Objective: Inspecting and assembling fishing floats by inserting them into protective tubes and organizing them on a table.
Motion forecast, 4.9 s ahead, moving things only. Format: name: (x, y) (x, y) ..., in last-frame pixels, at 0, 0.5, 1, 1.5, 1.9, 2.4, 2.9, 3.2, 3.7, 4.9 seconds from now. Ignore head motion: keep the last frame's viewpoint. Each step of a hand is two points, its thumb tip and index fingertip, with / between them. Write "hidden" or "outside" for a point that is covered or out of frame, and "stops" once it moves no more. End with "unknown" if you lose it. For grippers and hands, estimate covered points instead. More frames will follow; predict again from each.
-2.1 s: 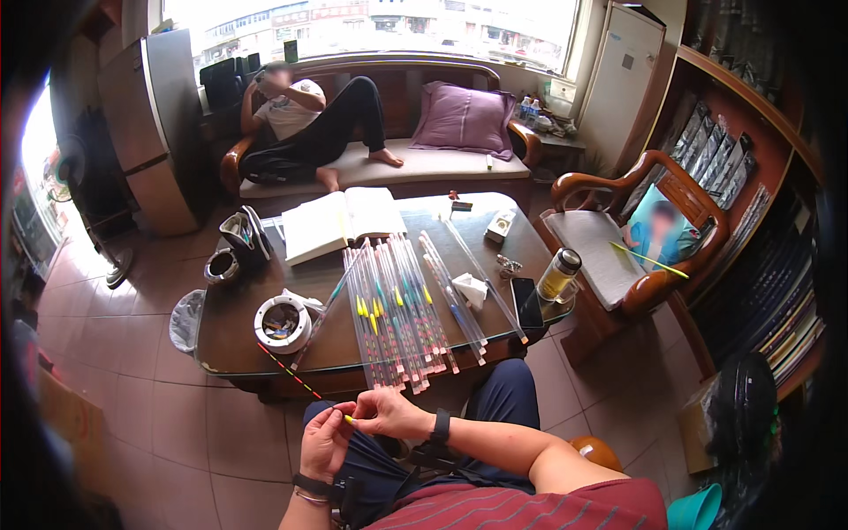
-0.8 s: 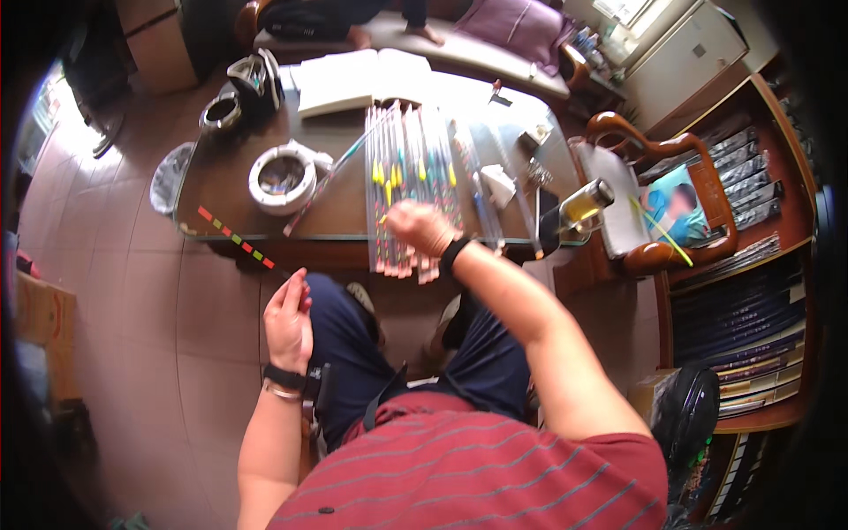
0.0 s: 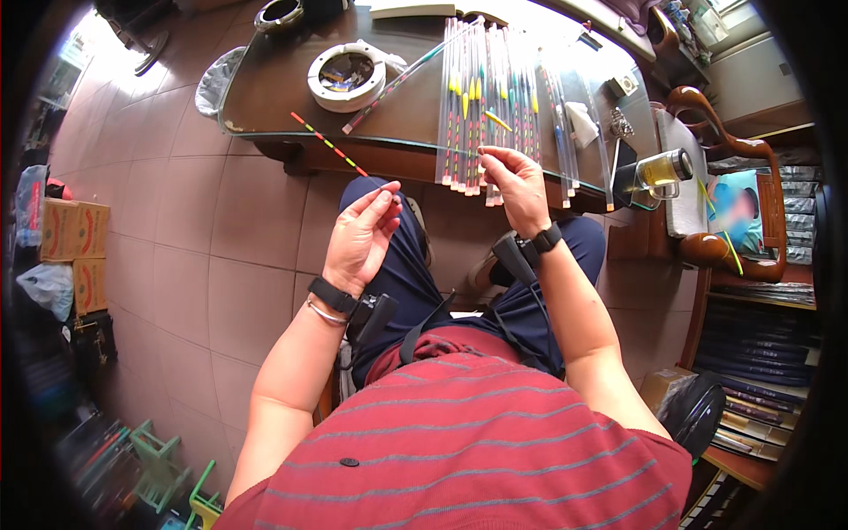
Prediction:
striped fishing float tip: (334, 148) (351, 177) (350, 187) (339, 190) (335, 164) (343, 152) (344, 151) (341, 148) (343, 149) (364, 133)
left hand: (382, 197)/(391, 186) (399, 204)/(409, 195) (396, 203)/(406, 194) (401, 204)/(407, 194) (399, 205)/(405, 195) (403, 206)/(410, 198) (406, 207)/(413, 199) stops
right hand: (486, 159)/(481, 150) (453, 204)/(449, 193) (435, 205)/(433, 199) (431, 207)/(427, 201) (426, 214)/(422, 211) (422, 216)/(419, 214) (424, 216)/(419, 215) (423, 212)/(419, 212) (423, 213)/(419, 213) (419, 218)/(415, 216)

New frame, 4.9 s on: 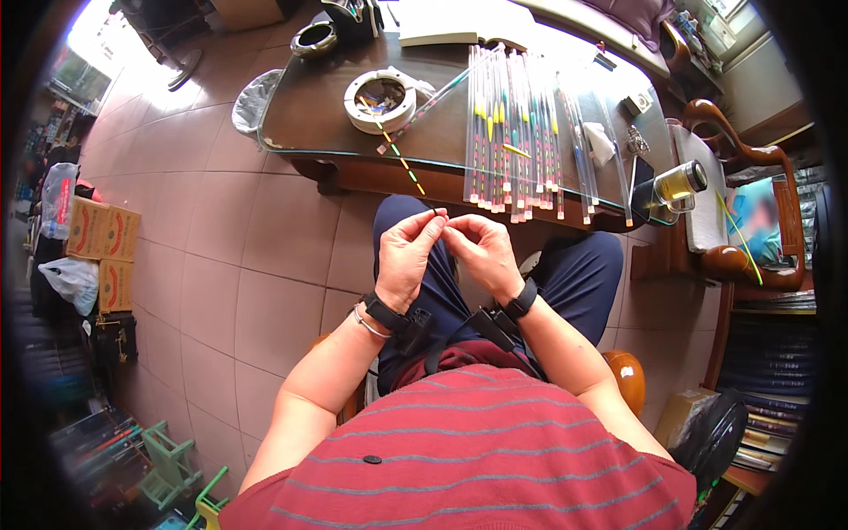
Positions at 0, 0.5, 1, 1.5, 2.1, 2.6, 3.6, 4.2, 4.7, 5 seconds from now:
striped fishing float tip: (396, 152) (393, 162) (405, 112) (425, 136) (437, 152) (456, 133) (444, 139) (399, 146) (404, 164) (404, 161)
small gray float battery: hidden hidden hidden hidden hidden (521, 202) (530, 200) (610, 182) stops
left hand: (438, 222)/(442, 212) (434, 222)/(436, 213) (440, 203)/(442, 190) (458, 203)/(459, 197) (471, 204)/(477, 202) (473, 196)/(480, 195) (477, 193)/(490, 198) (435, 193)/(441, 193) (435, 217)/(442, 217) (440, 212)/(447, 212)
right hand: (447, 231)/(443, 229) (441, 230)/(442, 224) (444, 213)/(445, 207) (471, 218)/(472, 214) (485, 218)/(486, 212) (483, 206)/(468, 220) (483, 206)/(475, 221) (585, 184)/(585, 186) (600, 180)/(603, 180) (603, 170)/(602, 168)

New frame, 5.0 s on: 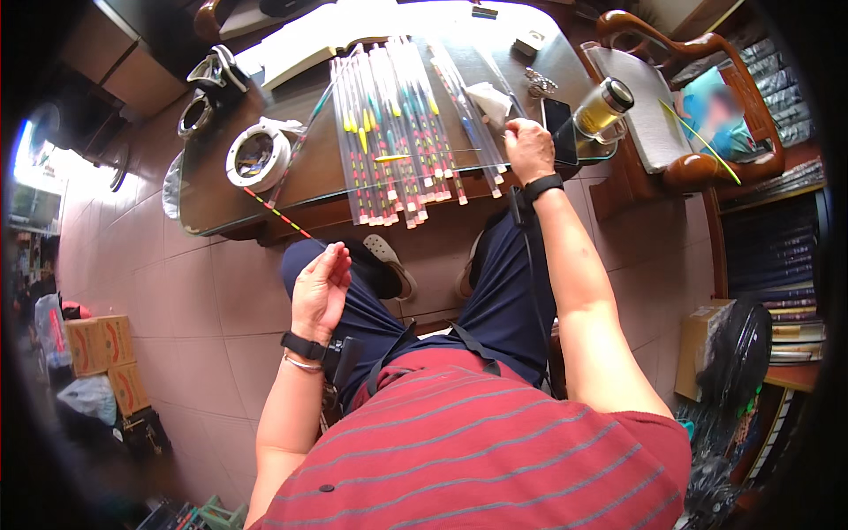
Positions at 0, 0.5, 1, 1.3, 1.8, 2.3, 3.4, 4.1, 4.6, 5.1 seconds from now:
striped fishing float tip: (281, 216) (269, 211) (253, 211) (249, 210) (254, 206) (252, 205) (245, 207) (244, 206) (250, 216) (255, 216)
yellow fishing float body: (391, 158) (378, 163) (331, 236) (331, 238) (331, 239) (331, 244) (331, 237) (329, 248) stops
left hand: (330, 249)/(339, 246) (316, 232)/(328, 227) (302, 226)/(315, 218) (308, 228)/(318, 218) (316, 228)/(326, 217) (316, 231)/(326, 218) (310, 230)/(323, 217) (310, 237)/(324, 225) (313, 239)/(326, 228) (314, 244)/(323, 237)
right hand: (505, 131)/(504, 129) (391, 168)/(393, 167) (341, 243)/(340, 232) (340, 244)/(336, 231) (343, 247)/(340, 234) (342, 248)/(337, 236) (340, 242)/(341, 240) (338, 256)/(346, 250) stops

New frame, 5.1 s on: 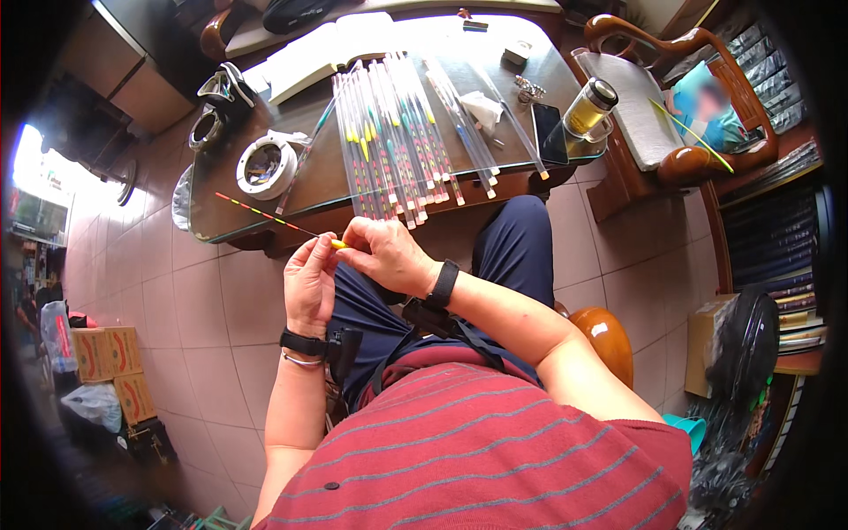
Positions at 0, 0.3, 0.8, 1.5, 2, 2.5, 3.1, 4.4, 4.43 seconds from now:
yellow fishing float body: (341, 245) (337, 249) (338, 254) (345, 258) (344, 259) (340, 260) (340, 265) (343, 272) (343, 272)
left hand: (320, 241)/(329, 235) (320, 245)/(325, 238) (322, 250)/(329, 240) (327, 251)/(331, 244) (327, 253)/(334, 246) (326, 254)/(332, 247) (327, 257)/(333, 251) (320, 259)/(328, 252) (319, 259)/(328, 253)
right hand: (342, 254)/(351, 244) (341, 253)/(346, 261) (340, 263)/(346, 264) (343, 262)/(348, 262) (343, 267)/(348, 262) (341, 265)/(346, 274) (343, 273)/(346, 275) (651, 478)/(659, 475) (646, 476)/(657, 476)

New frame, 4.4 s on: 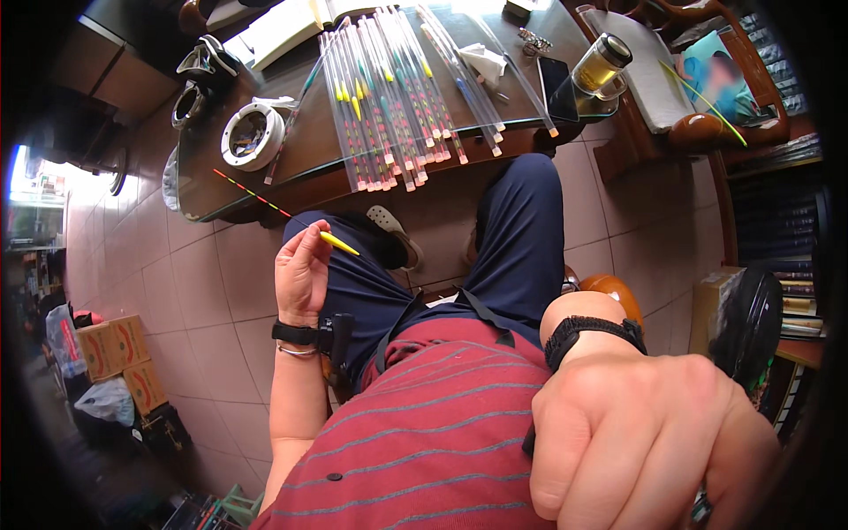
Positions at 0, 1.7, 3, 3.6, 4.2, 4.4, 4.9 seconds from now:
striped fishing float tip: (257, 196) (260, 212) stops
right hand: (676, 524)/(685, 518) (422, 127)/(424, 100) (338, 169)/(345, 149) (394, 126)/(402, 94) (374, 141)/(373, 108) (389, 153)/(382, 120) (429, 122)/(430, 98)

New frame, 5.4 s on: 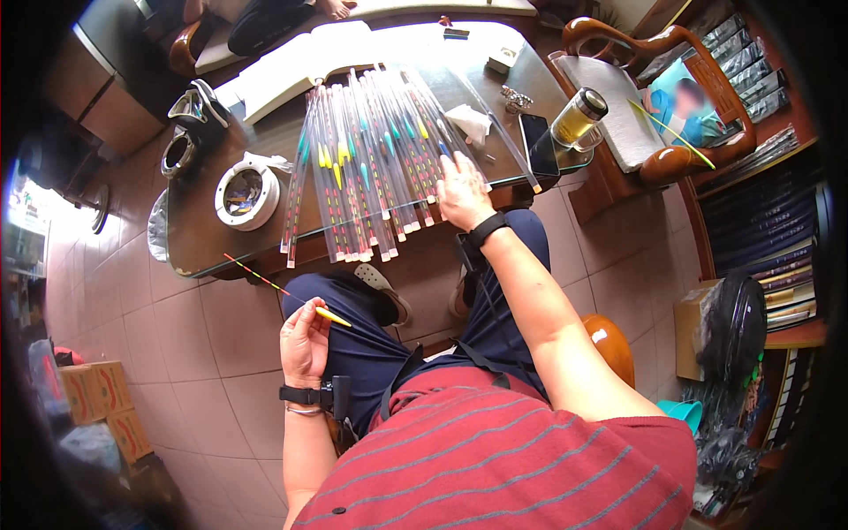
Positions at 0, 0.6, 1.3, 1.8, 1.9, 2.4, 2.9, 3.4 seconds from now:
striped fishing float tip: (261, 278) (264, 276) (279, 270) (279, 271) (278, 272) (291, 272) (302, 273) (282, 266)
yellow fishing float body: (333, 317) (329, 315) (325, 305) (337, 311) (338, 312) (367, 325) (377, 328) (366, 315)
left hand: (309, 306)/(317, 299) (306, 304)/(315, 297) (303, 294)/(316, 287) (312, 297)/(323, 292) (313, 299)/(324, 295) (341, 311)/(350, 305) (355, 316)/(364, 309) (340, 305)/(348, 297)
right hand: (442, 186)/(451, 159) (491, 214)/(500, 192) (572, 421)/(565, 413) (538, 448)/(538, 443) (553, 432)/(553, 428) (404, 360)/(408, 345) (385, 343)/(391, 339) (461, 195)/(455, 192)

